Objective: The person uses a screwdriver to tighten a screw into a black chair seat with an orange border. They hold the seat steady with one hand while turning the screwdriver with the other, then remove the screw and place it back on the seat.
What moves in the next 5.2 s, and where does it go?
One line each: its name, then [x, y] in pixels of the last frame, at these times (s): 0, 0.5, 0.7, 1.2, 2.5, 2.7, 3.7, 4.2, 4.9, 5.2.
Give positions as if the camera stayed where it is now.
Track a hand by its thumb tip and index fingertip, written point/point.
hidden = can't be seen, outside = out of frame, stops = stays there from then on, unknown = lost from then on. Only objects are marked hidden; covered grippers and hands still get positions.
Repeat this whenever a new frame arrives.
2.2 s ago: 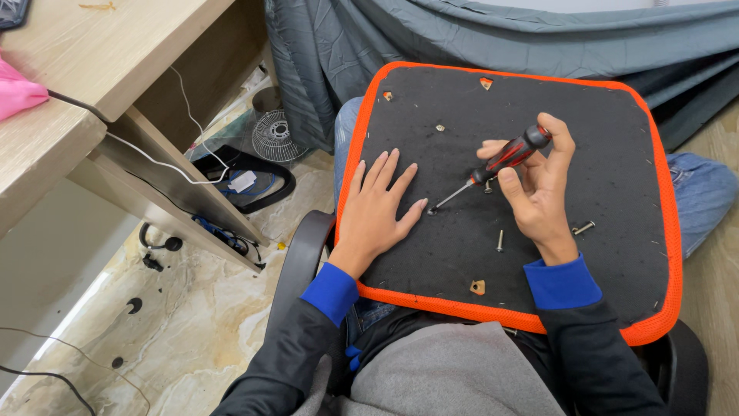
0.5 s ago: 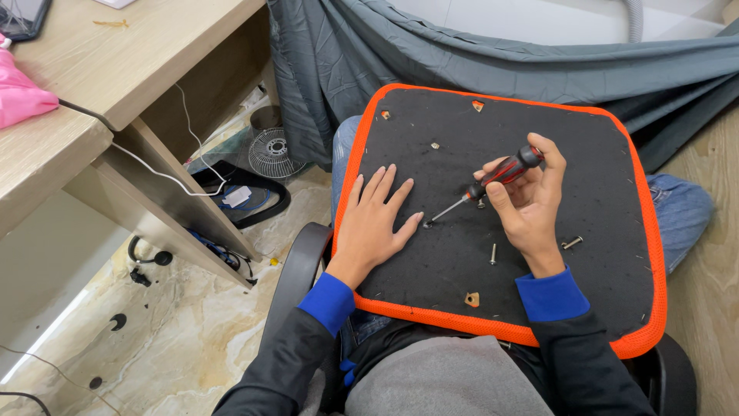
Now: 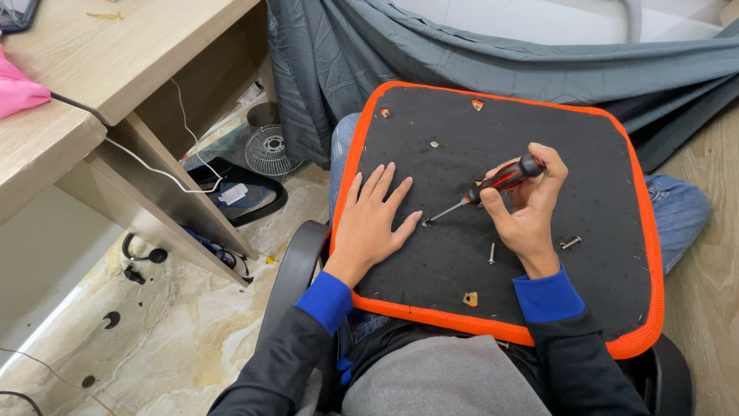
right hand: [484, 190]/[530, 143] [487, 187]/[529, 142] [482, 187]/[527, 142] [484, 189]/[530, 141] [498, 183]/[537, 137] [485, 187]/[525, 146] [496, 188]/[531, 144] [490, 188]/[529, 144] stops

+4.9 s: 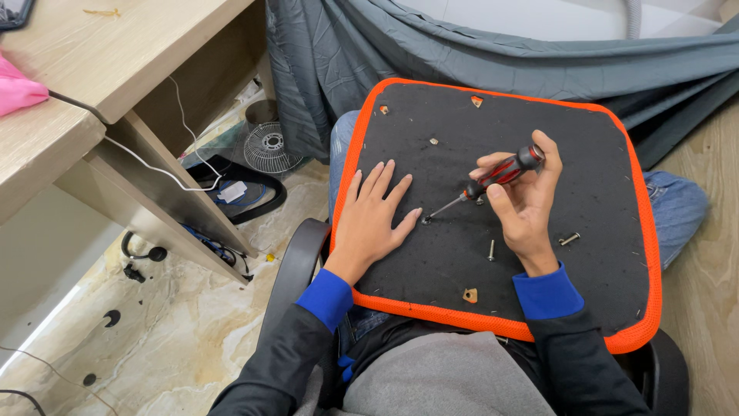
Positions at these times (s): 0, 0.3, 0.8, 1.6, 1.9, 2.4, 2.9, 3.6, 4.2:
red and black screwdriver: [490, 179] [491, 180] [492, 181] [494, 183] [496, 179] [508, 168] [529, 155] [538, 152] [602, 157]
right hand: [490, 188]/[533, 139] [487, 184]/[535, 140] [495, 185]/[539, 139] [498, 182]/[540, 140] [492, 177]/[541, 135] [520, 166]/[564, 131] [552, 148]/[597, 129] [568, 147]/[600, 142] [633, 161]/[683, 168]

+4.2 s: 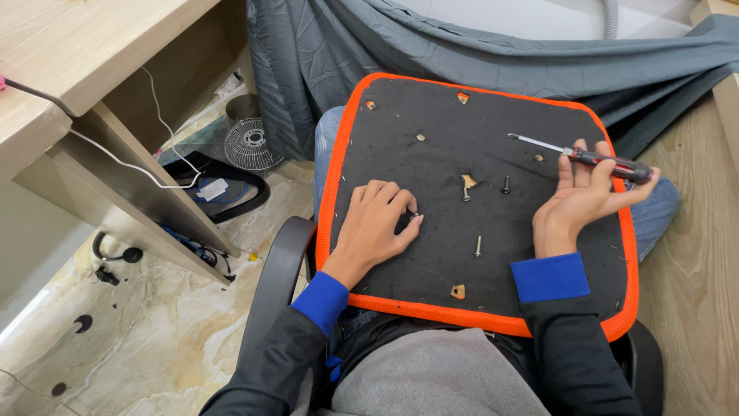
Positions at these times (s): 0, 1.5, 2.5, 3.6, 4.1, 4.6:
red and black screwdriver: [581, 156] [473, 171] [440, 181] [441, 180] [439, 178] [466, 183]
dark metal screw: [506, 185] hidden [549, 156] [542, 158] [542, 155] hidden
left hand: [418, 219]/[409, 210] [446, 223]/[459, 175] [455, 220]/[449, 191] [435, 212]/[444, 183] [436, 200]/[433, 170] [454, 212]/[457, 176]
right hand: [611, 160]/[655, 168] [479, 176]/[495, 138] [549, 167]/[553, 159] [550, 152]/[548, 153] [552, 142]/[555, 152] [537, 149]/[556, 142]

